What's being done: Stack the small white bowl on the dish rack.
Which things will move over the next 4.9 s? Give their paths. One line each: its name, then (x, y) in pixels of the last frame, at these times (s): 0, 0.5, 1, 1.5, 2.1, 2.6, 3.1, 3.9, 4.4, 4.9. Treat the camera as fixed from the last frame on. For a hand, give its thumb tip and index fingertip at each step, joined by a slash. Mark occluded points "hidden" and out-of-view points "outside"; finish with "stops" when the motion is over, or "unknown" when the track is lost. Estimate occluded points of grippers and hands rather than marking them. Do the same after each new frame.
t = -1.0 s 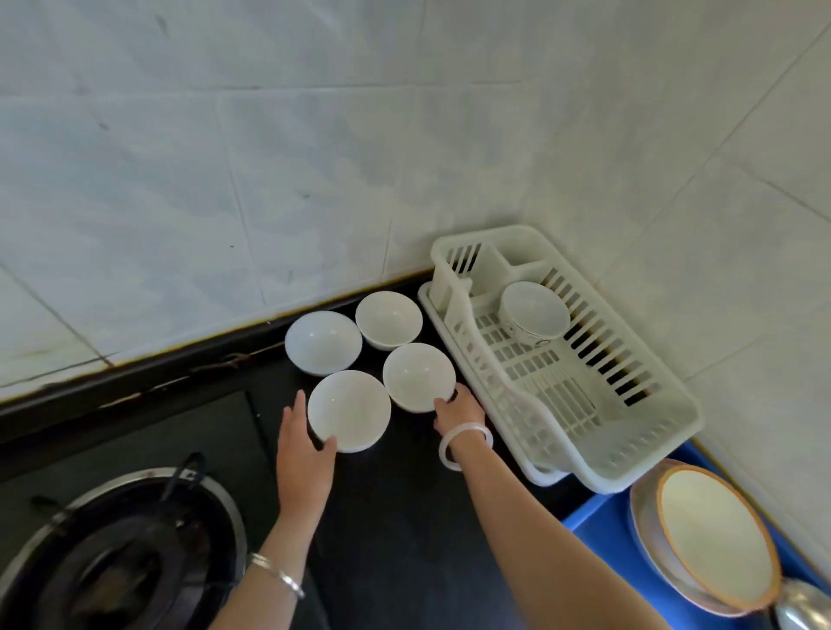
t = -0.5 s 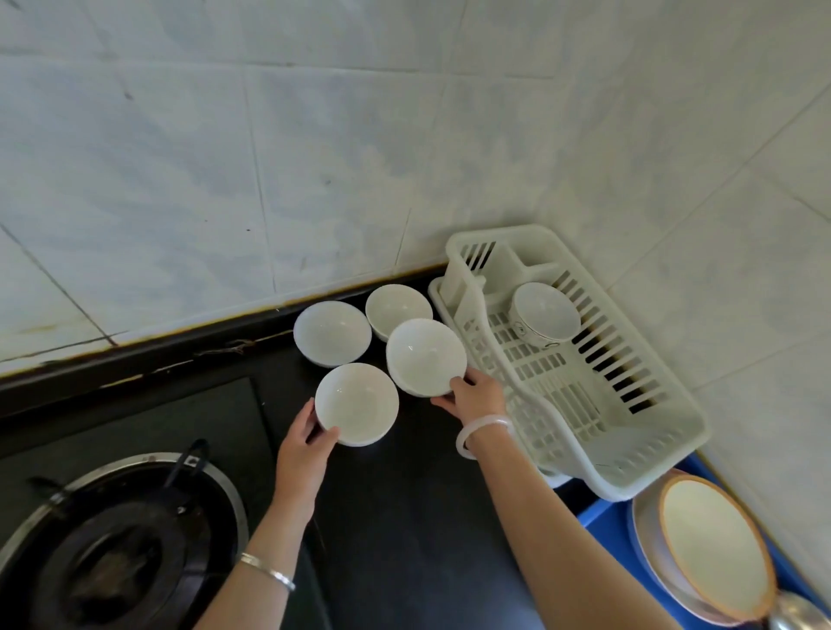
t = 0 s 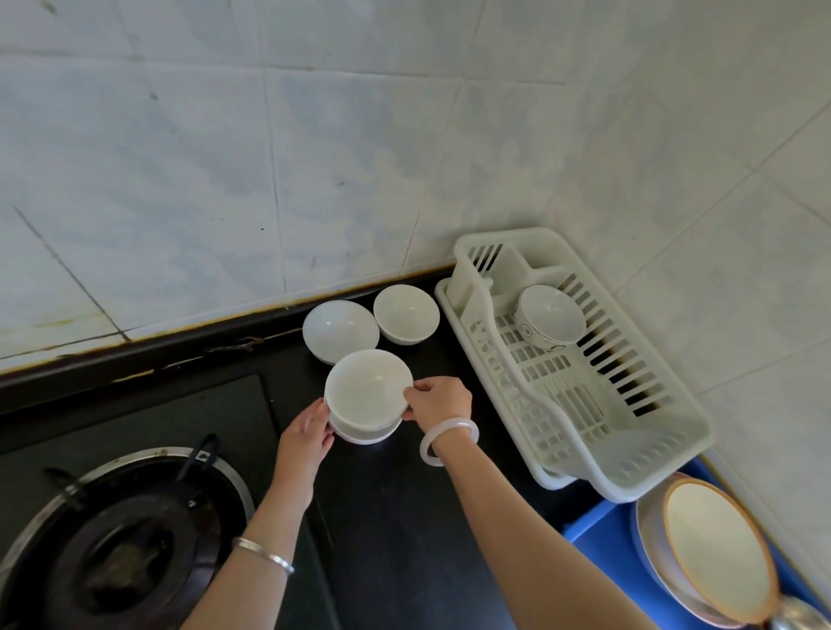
small white bowl: (369, 390) (366, 397) (380, 395) (535, 338) (593, 389) (595, 396) (601, 396) (617, 398) stops
white bowl with pink flower pattern: (364, 416) (364, 413) (380, 406) (542, 352) (603, 399) (606, 406) (611, 405) (600, 402) stops
small cream-white bowl: (406, 314) (406, 314) (406, 314) (406, 314) (406, 314) (406, 314) (406, 314) (406, 314) (406, 313) (364, 306)
left hand: (328, 403)/(325, 396) (335, 413)/(327, 396) (352, 402)/(344, 377) (511, 333)/(503, 310) (582, 391)/(580, 379) (584, 395)/(582, 385) (595, 377)/(587, 377) (343, 361)/(321, 335) (319, 354)/(304, 338) (312, 348)/(307, 337)
right hand: (411, 391)/(405, 392) (405, 401)/(401, 401) (412, 401)/(413, 384) (597, 329)/(584, 348) (638, 366)/(631, 382) (640, 379)/(635, 400) (661, 384)/(648, 387) (438, 347)/(427, 350) (420, 339)/(418, 336) (392, 320)/(393, 318)

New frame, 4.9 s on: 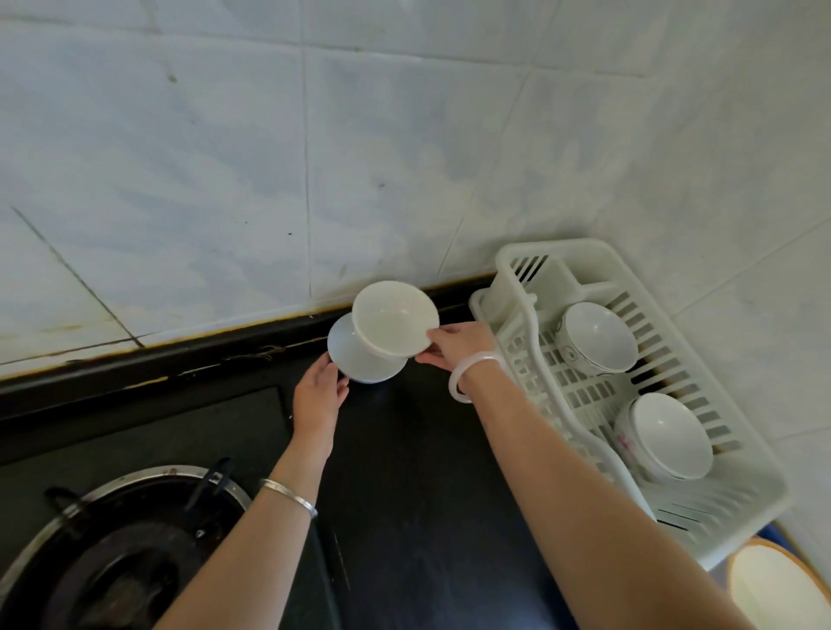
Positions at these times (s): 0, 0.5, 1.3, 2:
small cream-white bowl: (395, 320) (371, 339) (460, 311) (615, 376)
shallow bluish-white bowl: (362, 351) (369, 355) (457, 326) (603, 387)
left hand: (336, 363)/(331, 348) (332, 354)/(330, 346) (412, 302)/(417, 288) (600, 337)/(586, 341)
right hand: (425, 337)/(425, 334) (403, 350)/(407, 353) (499, 318)/(498, 317) (653, 385)/(638, 397)

